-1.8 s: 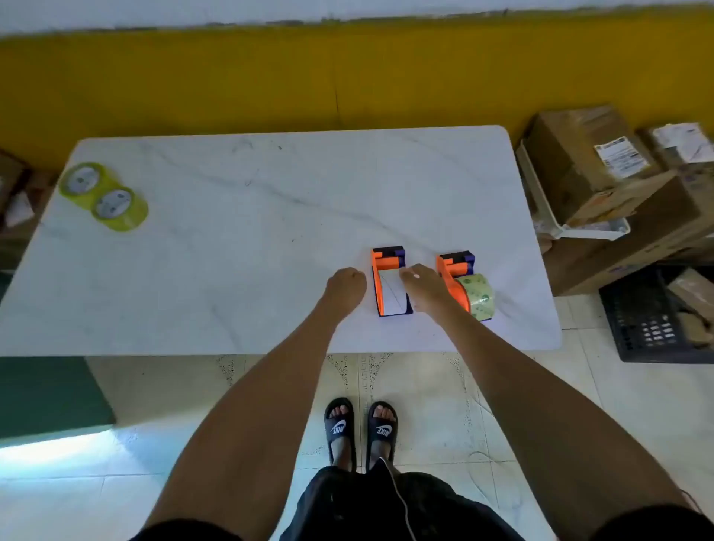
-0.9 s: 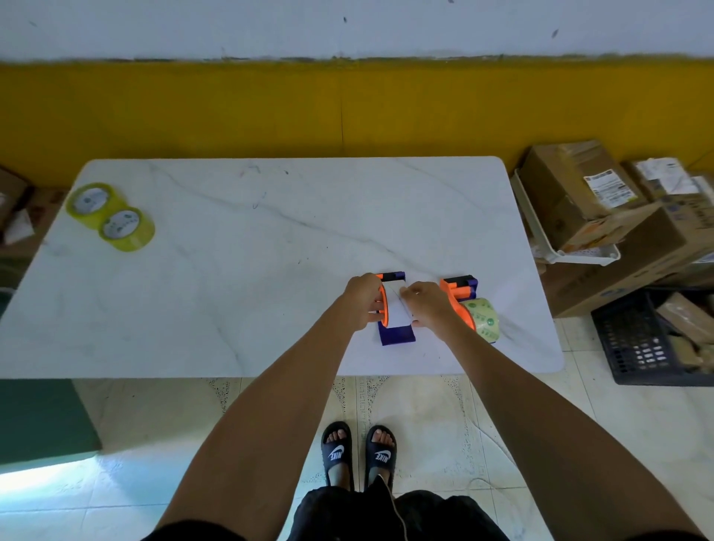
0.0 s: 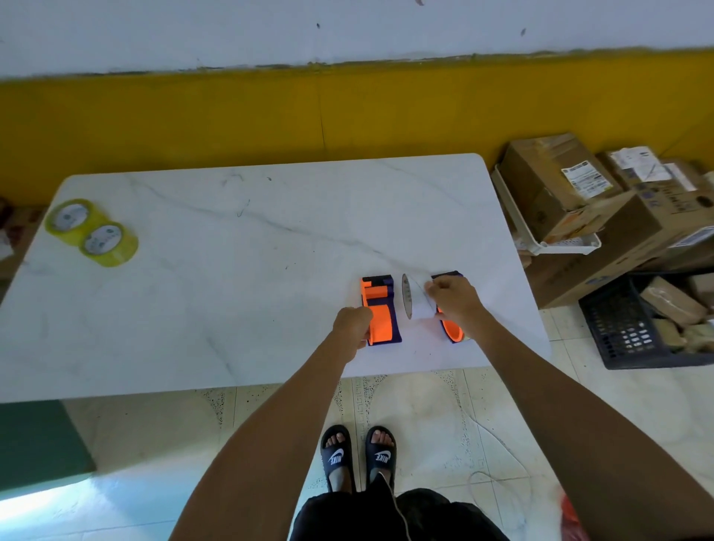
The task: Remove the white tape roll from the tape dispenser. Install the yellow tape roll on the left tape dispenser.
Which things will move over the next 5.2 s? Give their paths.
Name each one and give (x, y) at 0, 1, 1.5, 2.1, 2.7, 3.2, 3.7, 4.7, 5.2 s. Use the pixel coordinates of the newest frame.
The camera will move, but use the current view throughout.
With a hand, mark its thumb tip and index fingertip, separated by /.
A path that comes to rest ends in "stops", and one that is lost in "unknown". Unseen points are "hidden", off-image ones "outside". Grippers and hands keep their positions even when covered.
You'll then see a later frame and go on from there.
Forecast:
white tape roll: (418, 296) (327, 201) (228, 213) (84, 211) (103, 193) (132, 189) (166, 190) (175, 201) (175, 201)
left hand: (366, 320)/(371, 320) (307, 191)/(310, 188) (203, 207)/(207, 203) (52, 206)/(68, 202) (81, 186)/(93, 188) (121, 186)/(119, 183) (166, 196)/(172, 194) (101, 222)/(97, 229) (81, 274)/(91, 268)
right hand: (430, 286)/(432, 301) (333, 186)/(335, 204) (224, 198)/(232, 209) (65, 199)/(86, 211) (90, 178)/(106, 192) (127, 177)/(136, 189) (186, 204)/(196, 208) (186, 218)/(185, 222) (177, 227)/(179, 233)

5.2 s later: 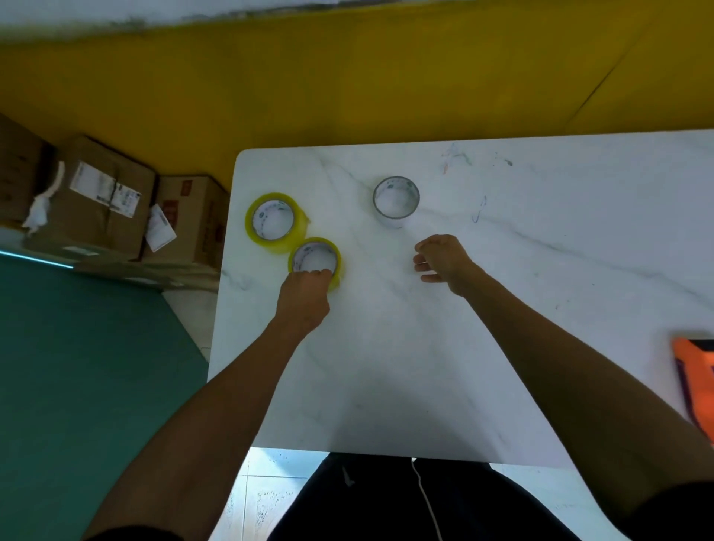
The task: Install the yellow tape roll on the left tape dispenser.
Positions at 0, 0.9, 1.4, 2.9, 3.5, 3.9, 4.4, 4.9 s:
yellow tape roll: (316, 262) (580, 250) outside outside outside outside outside outside
orange and blue tape dispenser: (696, 382) (696, 382) (696, 382) (696, 382) (696, 382) (711, 392) outside (706, 385)
left hand: (310, 305)/(317, 296) (606, 250)/(600, 257) outside outside outside outside outside outside
right hand: (420, 247)/(416, 252) (616, 259)/(596, 271) outside outside outside outside outside outside

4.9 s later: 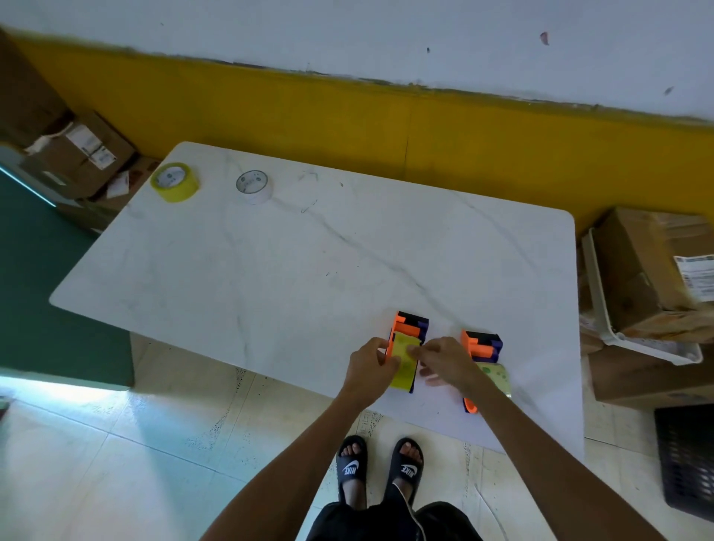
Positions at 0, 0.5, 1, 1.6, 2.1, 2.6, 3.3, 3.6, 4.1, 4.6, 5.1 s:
yellow tape roll: (403, 360) (400, 359) (402, 344) (403, 348) (392, 349) (389, 350) (382, 348) (381, 351) (382, 331) (399, 294) (396, 304)
orange and blue tape dispenser: (405, 350) (403, 351) (404, 344) (405, 343) (398, 343) (395, 345) (390, 342) (388, 345) (397, 321) (414, 286) (398, 308)
left hand: (397, 356)/(391, 345) (393, 341)/(388, 345) (414, 339)/(389, 347) (415, 358)/(387, 345) (408, 359)/(377, 346) (400, 366)/(370, 351) (388, 367)/(368, 351) (389, 367)/(366, 348) (391, 348)/(375, 331) (416, 306)/(390, 302) (417, 305)/(386, 308)
right hand: (407, 347)/(414, 360) (407, 330)/(403, 337) (402, 330)/(411, 339) (405, 322)/(417, 327) (428, 307)/(423, 307) (437, 292)/(436, 292) (434, 277)/(435, 281) (435, 272)/(438, 279) (426, 300)/(421, 302) (424, 293)/(419, 287) (429, 315)/(396, 316)

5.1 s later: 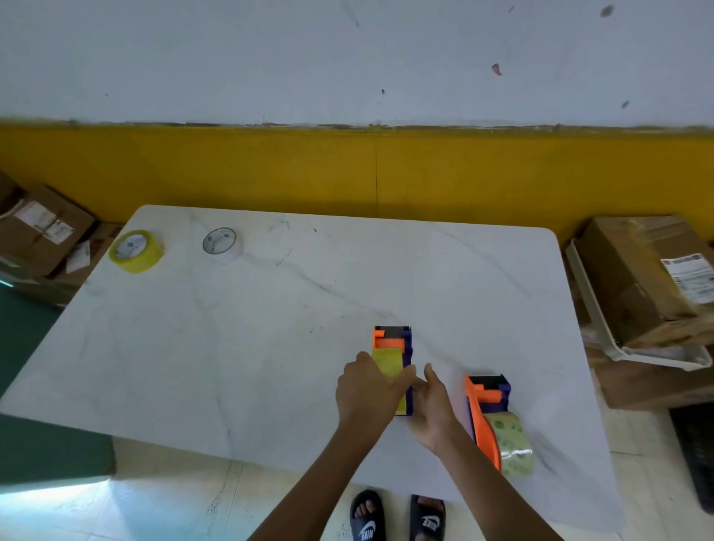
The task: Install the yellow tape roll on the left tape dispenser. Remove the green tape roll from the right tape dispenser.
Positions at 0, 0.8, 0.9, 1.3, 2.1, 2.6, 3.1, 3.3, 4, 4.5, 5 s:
yellow tape roll: (388, 370) (397, 394) (399, 394) (397, 413) stops
green patterned tape roll: (510, 443) (510, 443) (510, 443) (510, 443) (506, 447) (536, 439) (528, 385) (503, 336) (249, 252) (31, 287) (61, 256)
orange and blue tape dispenser: (392, 364) (400, 388) (401, 389) (405, 408) stops
orange and blue tape dispenser: (489, 418) (489, 418) (489, 418) (489, 418) (488, 414) (487, 417) (486, 417) (478, 400) stops
left hand: (412, 366)/(378, 371) (417, 401)/(390, 400) (427, 399)/(388, 398) (431, 327)/(407, 322) (481, 449)/(494, 457) (486, 435)/(489, 436) (484, 436)/(481, 442) (472, 343)/(470, 343) (220, 249)/(240, 246) (12, 281)/(37, 280) (53, 245)/(60, 243)
right hand: (426, 367)/(391, 373) (443, 408)/(423, 444) (441, 394)/(430, 429) (472, 360)/(464, 371) (523, 447)/(521, 462) (555, 431)/(554, 436) (546, 375)/(549, 388) (518, 325)/(521, 336) (248, 234)/(260, 249) (31, 266)/(49, 276) (71, 238)/(89, 249)

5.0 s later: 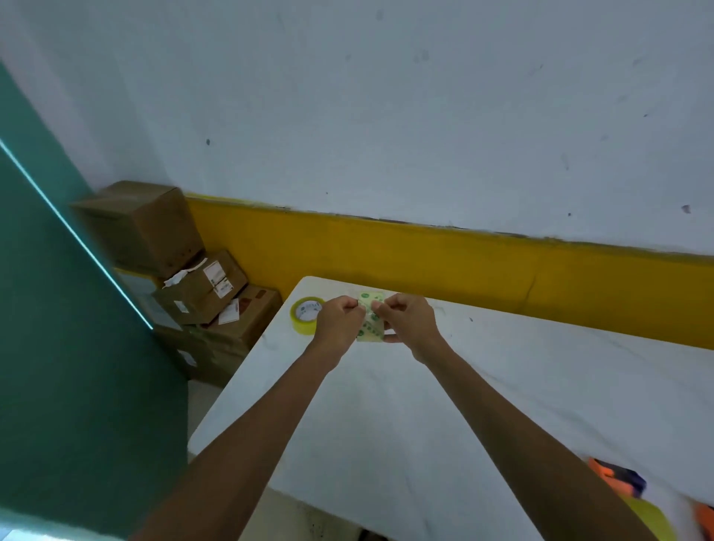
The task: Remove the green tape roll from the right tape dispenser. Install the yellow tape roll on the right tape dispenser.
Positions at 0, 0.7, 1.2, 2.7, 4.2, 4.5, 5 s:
yellow tape roll: (308, 313) (308, 313) (308, 313) (345, 277) outside outside outside
green patterned tape roll: (371, 317) (348, 324) (340, 316) (348, 335) stops
left hand: (360, 307)/(364, 306) (343, 322)/(346, 321) (349, 321)/(342, 324) (338, 270)/(336, 273) outside outside outside
right hand: (375, 303)/(378, 313) (351, 315)/(353, 323) (355, 328)/(351, 335) (364, 281)/(361, 290) outside outside outside

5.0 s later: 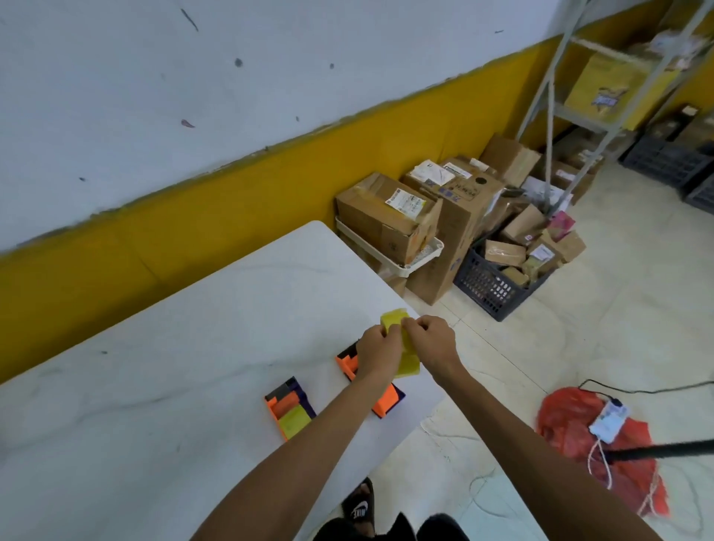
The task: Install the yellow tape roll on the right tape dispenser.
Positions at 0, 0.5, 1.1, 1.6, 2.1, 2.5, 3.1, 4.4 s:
yellow tape roll: (400, 341) (396, 336) (402, 357) (398, 364) (382, 379) (380, 380) (372, 375) (369, 381)
left hand: (392, 326)/(396, 342) (386, 326)/(388, 338) (370, 368)/(364, 361) (371, 388)/(373, 375) (372, 374)/(371, 381) (370, 374)/(375, 391) (390, 358)/(378, 383) (387, 373)/(362, 395)
right hand: (407, 321)/(409, 341) (394, 314)/(407, 326) (393, 335)/(414, 344) (391, 346)/(412, 352) (379, 358)/(382, 360) (355, 360)/(367, 363) (354, 355)/(362, 353) (335, 333)/(342, 334)

